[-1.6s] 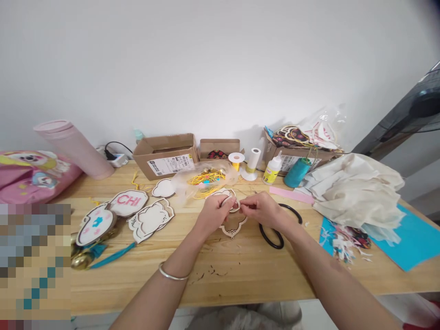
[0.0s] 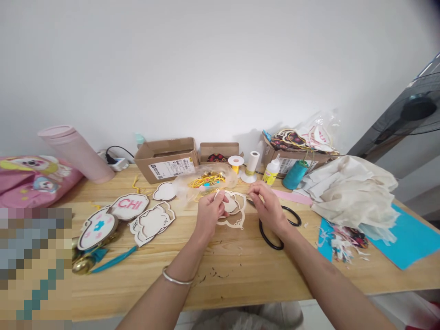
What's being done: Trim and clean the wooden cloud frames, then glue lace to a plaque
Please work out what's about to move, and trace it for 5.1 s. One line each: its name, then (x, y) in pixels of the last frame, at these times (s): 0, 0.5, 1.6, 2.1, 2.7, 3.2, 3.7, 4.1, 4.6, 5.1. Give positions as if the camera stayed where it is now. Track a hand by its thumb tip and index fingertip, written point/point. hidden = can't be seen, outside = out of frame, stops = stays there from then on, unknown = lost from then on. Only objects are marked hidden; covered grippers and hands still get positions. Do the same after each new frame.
wooden cloud-shaped openwork frame: (232, 209) (225, 203) (239, 218) (238, 214) (234, 209) (236, 206) (240, 207) (240, 215) (239, 217) (238, 212)
left hand: (225, 190)/(226, 203) (216, 186)/(220, 196) (235, 196)/(239, 206) (240, 199)/(242, 210) (228, 192)/(233, 200) (229, 190)/(233, 203) (234, 195)/(239, 200) (238, 199)/(241, 208) (240, 199)/(239, 214) (238, 198)/(240, 205)
right hand: (251, 192)/(249, 198) (282, 186)/(278, 192) (244, 202)/(244, 206) (245, 197)/(241, 201) (259, 186)/(255, 188) (324, 232)/(323, 235) (243, 193)/(238, 192) (241, 196)/(239, 204) (241, 197)/(241, 206) (242, 191)/(240, 203)

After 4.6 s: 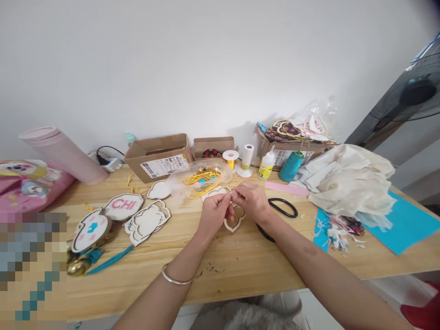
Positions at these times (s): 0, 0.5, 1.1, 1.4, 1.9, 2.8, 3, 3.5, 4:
wooden cloud-shaped openwork frame: (234, 212) (233, 207) (225, 201) (228, 199) (228, 198) (236, 204) (237, 205) stops
left hand: (233, 195)/(233, 209) (231, 193)/(235, 201) (217, 186)/(223, 190) (220, 185)/(227, 188) (218, 185)/(225, 186) (235, 196)/(237, 205) (238, 197)/(242, 203) (237, 197)/(240, 202) (239, 199)/(245, 200)
right hand: (235, 192)/(236, 201) (236, 186)/(235, 198) (244, 187)/(242, 191) (305, 216)/(313, 223) (250, 192)/(243, 188) (240, 191)/(235, 190) (235, 193)/(230, 191) (235, 192)/(230, 191) (236, 195)/(232, 195)

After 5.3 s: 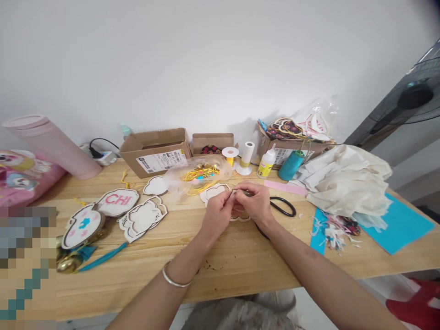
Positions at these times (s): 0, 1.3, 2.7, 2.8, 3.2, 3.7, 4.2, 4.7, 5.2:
wooden cloud-shaped openwork frame: (239, 205) (239, 208) (238, 202) (238, 202) (236, 201) (237, 202) (232, 198) (232, 199) (235, 210)
left hand: (240, 195)/(244, 194) (240, 195)/(244, 194) (232, 189)/(234, 191) (231, 189)/(234, 190) (226, 190)/(232, 189) (228, 190)/(233, 189) (224, 187)/(229, 185) (225, 188)/(233, 193) (231, 192)/(230, 204)
right hand: (238, 191)/(232, 191) (239, 192)/(233, 192) (323, 205)/(318, 210) (323, 208)/(314, 211) (324, 210)/(319, 215) (307, 217)/(310, 223) (243, 204)/(244, 202) (231, 184)/(226, 181) (231, 194)/(228, 197)

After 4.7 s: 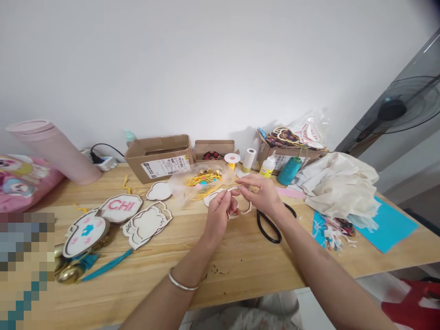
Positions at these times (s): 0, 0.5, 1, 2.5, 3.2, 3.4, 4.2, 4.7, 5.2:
wooden cloud-shaped openwork frame: (239, 203) (240, 214) (238, 217) (238, 210) (240, 210) (241, 210) (234, 203) (235, 203) (238, 205)
left hand: (232, 192)/(238, 197) (237, 196)/(235, 208) (236, 197)/(235, 210) (232, 194)/(234, 207) (237, 197)/(236, 211) (238, 197)/(237, 211) (230, 194)/(233, 204) (233, 194)/(233, 209) (232, 191)/(237, 202)
right hand: (237, 188)/(232, 185) (236, 198)/(233, 201) (235, 199)/(231, 201) (237, 196)/(231, 198) (239, 197)/(234, 197) (240, 197)/(234, 198) (238, 191)/(234, 190) (240, 190)/(236, 197) (241, 192)/(237, 198)

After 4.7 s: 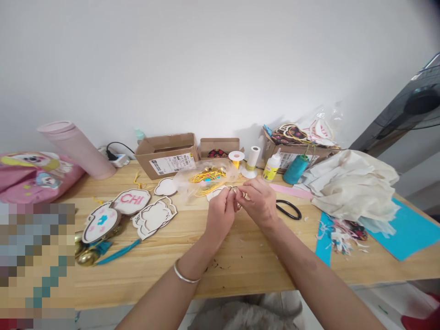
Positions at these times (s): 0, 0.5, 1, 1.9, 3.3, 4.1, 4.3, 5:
wooden cloud-shaped openwork frame: (236, 200) (239, 202) (235, 199) (240, 199) (243, 196) (240, 192) (241, 193) (246, 200)
left hand: (234, 192)/(234, 206) (233, 188)/(238, 199) (231, 189)/(236, 199) (238, 192)/(238, 205) (244, 196)/(242, 211) (227, 184)/(224, 198) (231, 185)/(228, 199) (230, 189)/(222, 202)
right hand: (241, 188)/(238, 194) (242, 190)/(239, 196) (242, 190)/(240, 193) (248, 192)/(251, 206) (248, 194)/(249, 204) (253, 185)/(250, 195) (247, 187)/(242, 190) (329, 227)/(330, 229)

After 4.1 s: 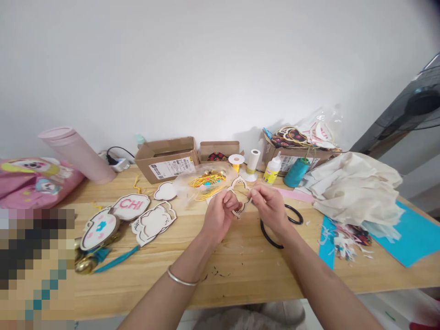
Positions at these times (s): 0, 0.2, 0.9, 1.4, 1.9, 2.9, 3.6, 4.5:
wooden cloud-shaped openwork frame: (239, 197) (240, 198) (246, 205) (247, 207) (247, 212) stops
left hand: (226, 189)/(223, 203) (230, 190)/(227, 205) (229, 193)/(221, 207) (232, 195)/(231, 207) (240, 201)/(242, 208) (238, 204)/(242, 209) (240, 202)/(246, 206) (242, 201)/(246, 206)
right hand: (253, 190)/(250, 200) (247, 192)/(242, 194) (331, 232)/(332, 234) (244, 189)/(243, 193) (245, 197)/(246, 204) (246, 196)/(248, 203) (248, 194)/(250, 203) (249, 193)/(251, 204)

